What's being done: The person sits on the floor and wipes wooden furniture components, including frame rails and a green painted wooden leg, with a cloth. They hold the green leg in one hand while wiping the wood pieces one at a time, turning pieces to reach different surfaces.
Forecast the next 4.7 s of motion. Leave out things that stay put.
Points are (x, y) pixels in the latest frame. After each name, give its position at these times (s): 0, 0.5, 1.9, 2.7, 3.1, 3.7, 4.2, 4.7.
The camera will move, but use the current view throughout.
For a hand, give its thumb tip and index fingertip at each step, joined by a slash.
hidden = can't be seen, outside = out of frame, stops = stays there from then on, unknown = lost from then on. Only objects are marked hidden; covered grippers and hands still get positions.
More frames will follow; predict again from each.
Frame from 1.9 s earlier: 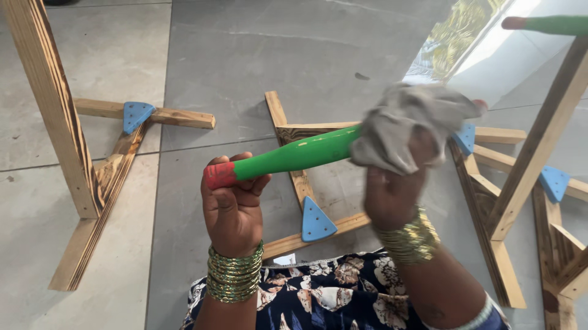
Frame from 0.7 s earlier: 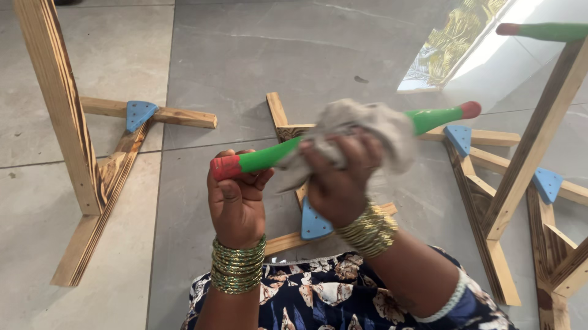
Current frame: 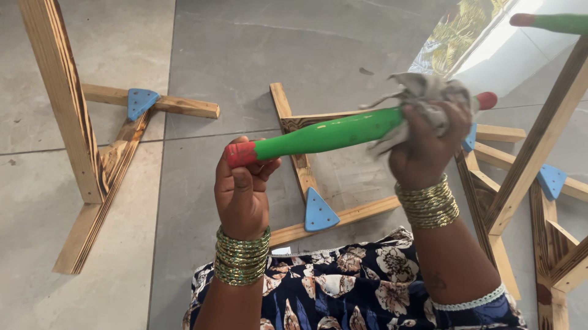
grey wiping cloth: (427, 108) (325, 128) (308, 145) (297, 150) (314, 162) (307, 150) (305, 164) (306, 158)
wooden frame with green red-tipped bar: (356, 128) (358, 131) (367, 143) (369, 141) (369, 141) (367, 141) (371, 140) (362, 150)
left hand: (237, 173)/(242, 139) (223, 176)/(234, 146) (224, 200)/(235, 167) (238, 198)/(249, 158) (244, 195)/(254, 158) (238, 195)/(256, 161) (240, 197)/(254, 164) (237, 204)/(249, 175)
right hand: (397, 118)/(408, 103) (293, 177)/(269, 156) (298, 154)/(302, 140) (300, 163)/(300, 139) (300, 189)/(293, 176) (288, 161)/(287, 145) (311, 174)/(301, 165) (310, 132)/(307, 129)

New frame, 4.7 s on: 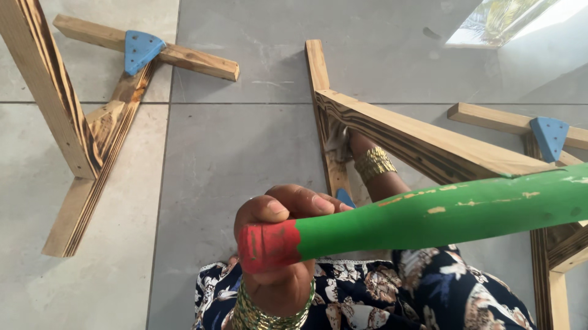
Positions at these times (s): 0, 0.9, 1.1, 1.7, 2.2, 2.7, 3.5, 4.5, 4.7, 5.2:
grey wiping cloth: (338, 139) (337, 138) (342, 157) (339, 175) (336, 194) (356, 229) (340, 203) (414, 195) (397, 201) (404, 205)
wooden frame with green red-tipped bar: (478, 208) (483, 211) (483, 208) (486, 194) (484, 166) (458, 128) (421, 113) (446, 117) (449, 117) (466, 114)
left hand: (265, 266)/(283, 209) (275, 270)/(295, 209) (275, 269)/(290, 212) (269, 262)/(289, 187) (266, 232)/(275, 159) (361, 204)/(354, 186) (338, 211)/(308, 198) (360, 234)/(337, 206) (359, 234)/(339, 205) (363, 228)/(337, 204)
right hand: (348, 108)/(344, 104) (310, 140)/(315, 123) (309, 156)/(315, 152) (321, 181)/(317, 179) (332, 216)/(326, 196) (370, 250)/(357, 209) (323, 232)/(320, 209) (409, 214)/(405, 198) (387, 213)/(389, 202) (403, 215)/(389, 208)

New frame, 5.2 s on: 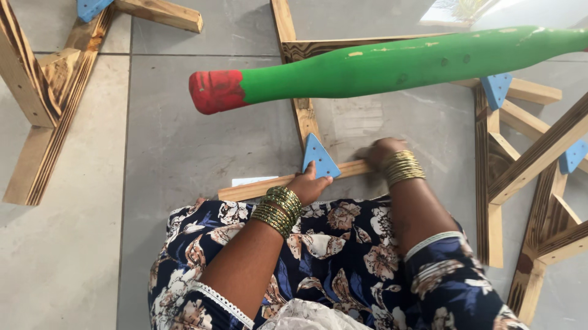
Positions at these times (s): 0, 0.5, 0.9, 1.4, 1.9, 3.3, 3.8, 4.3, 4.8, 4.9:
grey wiping cloth: (369, 156) (338, 152) (400, 148) (396, 152) (328, 186) (310, 152) (302, 137) (316, 154) (236, 179) (248, 172)
wooden frame with green red-tipped bar: (423, 61) (426, 59) (427, 64) (429, 58) (426, 56) (393, 37) (390, 35) (405, 36) (388, 41) (388, 41)
left hand: (331, 178)/(308, 159) (335, 180)/(319, 156) (327, 202)/(322, 172) (329, 184)/(318, 155) (324, 168)/(312, 144) (317, 157)/(302, 154) (317, 160)/(294, 158) (311, 155)/(289, 144) (282, 138)/(262, 131) (281, 138)/(262, 131)
right hand: (369, 165)/(357, 161) (331, 150)/(330, 156) (390, 151)/(393, 144) (386, 149)/(401, 147) (287, 191)/(295, 183) (304, 178)/(299, 158) (300, 154)/(296, 137) (279, 169)/(276, 153) (251, 177)/(240, 163) (258, 183)/(247, 162)

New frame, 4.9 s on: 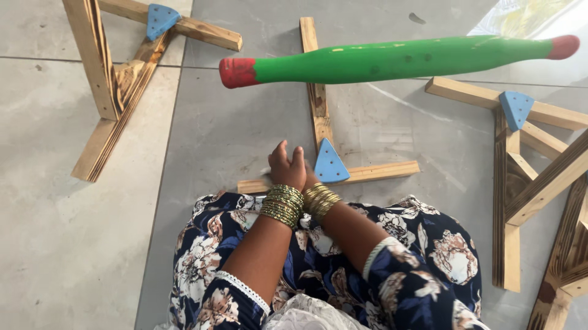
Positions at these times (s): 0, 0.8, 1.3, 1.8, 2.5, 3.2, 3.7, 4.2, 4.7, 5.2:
grey wiping cloth: (268, 174) (323, 152) (326, 142) (319, 149) (326, 139) (332, 127) (328, 101) (349, 146) (332, 86) (434, 74)
wooden frame with green red-tipped bar: (395, 60) (405, 63) (393, 76) (394, 85) (411, 102) (428, 128) (434, 145) (427, 114) (402, 99) (382, 87)
left hand: (300, 146)/(284, 139) (325, 157)/(309, 151) (333, 164)/(314, 162) (329, 158)/(309, 159) (337, 158)/(317, 160) (351, 167)/(335, 165) (343, 179)/(338, 168) (332, 158)/(326, 158) (337, 153)/(335, 154) (346, 142)/(337, 125)
right hand: (276, 185)/(268, 165) (321, 167)/(315, 160) (318, 162)/(318, 135) (315, 172)/(315, 144) (322, 137)/(321, 121) (329, 139)/(330, 117) (303, 111)/(306, 102) (356, 129)/(357, 119) (333, 95)/(336, 87) (395, 100)/(404, 67)

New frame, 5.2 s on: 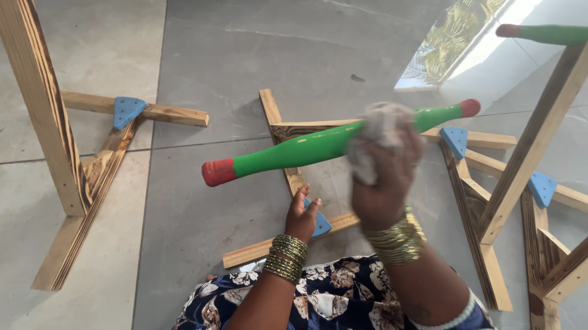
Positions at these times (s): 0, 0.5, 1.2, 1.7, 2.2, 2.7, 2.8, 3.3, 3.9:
grey wiping cloth: (379, 138) (405, 132) (461, 135) (384, 163) (299, 205) (296, 177) (302, 183) (304, 174) (277, 148)
wooden frame with green red-tipped bar: (340, 141) (344, 140) (333, 146) (318, 145) (335, 154) (354, 185) (356, 193) (387, 214) (403, 200)
left hand: (319, 193)/(307, 179) (333, 239)/(314, 216) (330, 245)/(313, 221) (305, 222)/(299, 215) (286, 206)/(288, 209) (303, 223)/(302, 212) (304, 226)/(304, 215) (317, 231)/(313, 218) (323, 223)/(315, 212)
right hand: (353, 161)/(354, 136) (384, 147)/(391, 118) (484, 123)/(468, 107) (378, 164)/(391, 144) (292, 231)/(289, 206) (297, 193)/(295, 178) (311, 192)/(310, 178) (298, 162)/(297, 156) (270, 161)/(268, 146)

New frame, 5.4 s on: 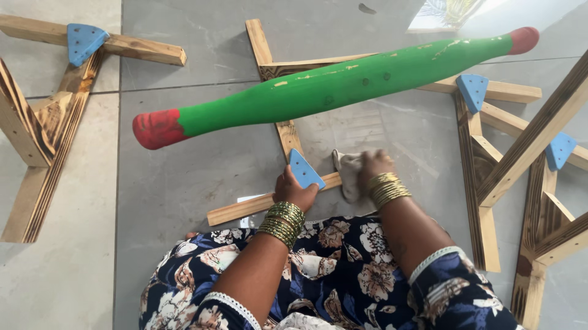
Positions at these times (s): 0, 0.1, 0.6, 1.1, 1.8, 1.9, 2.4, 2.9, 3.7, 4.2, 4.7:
grey wiping cloth: (351, 172) (335, 168) (329, 172) (308, 182) (314, 187) (319, 172) (398, 102) (479, 93) (311, 201) (256, 205) (298, 65)
wooden frame with green red-tipped bar: (347, 83) (344, 82) (313, 85) (284, 91) (297, 98) (300, 97) (303, 92) (297, 94) (217, 53) (153, 40) (161, 41)
left hand: (316, 186)/(286, 164) (317, 190)/(284, 167) (318, 190)/(275, 174) (301, 181)/(269, 168) (290, 166)/(269, 165) (290, 164)/(268, 164) (315, 189)/(271, 162) (316, 193)/(274, 158) (258, 159)/(256, 134) (231, 151)/(213, 128) (242, 165)/(216, 157)
right hand: (357, 183)/(362, 160) (338, 183)/(336, 167) (336, 180)/(335, 173) (316, 188)/(307, 179) (316, 178)/(307, 165) (337, 163)/(326, 146) (395, 80)/(421, 55) (516, 91)/(514, 62) (325, 228)/(341, 197) (274, 219)/(279, 180) (286, 86)/(296, 42)

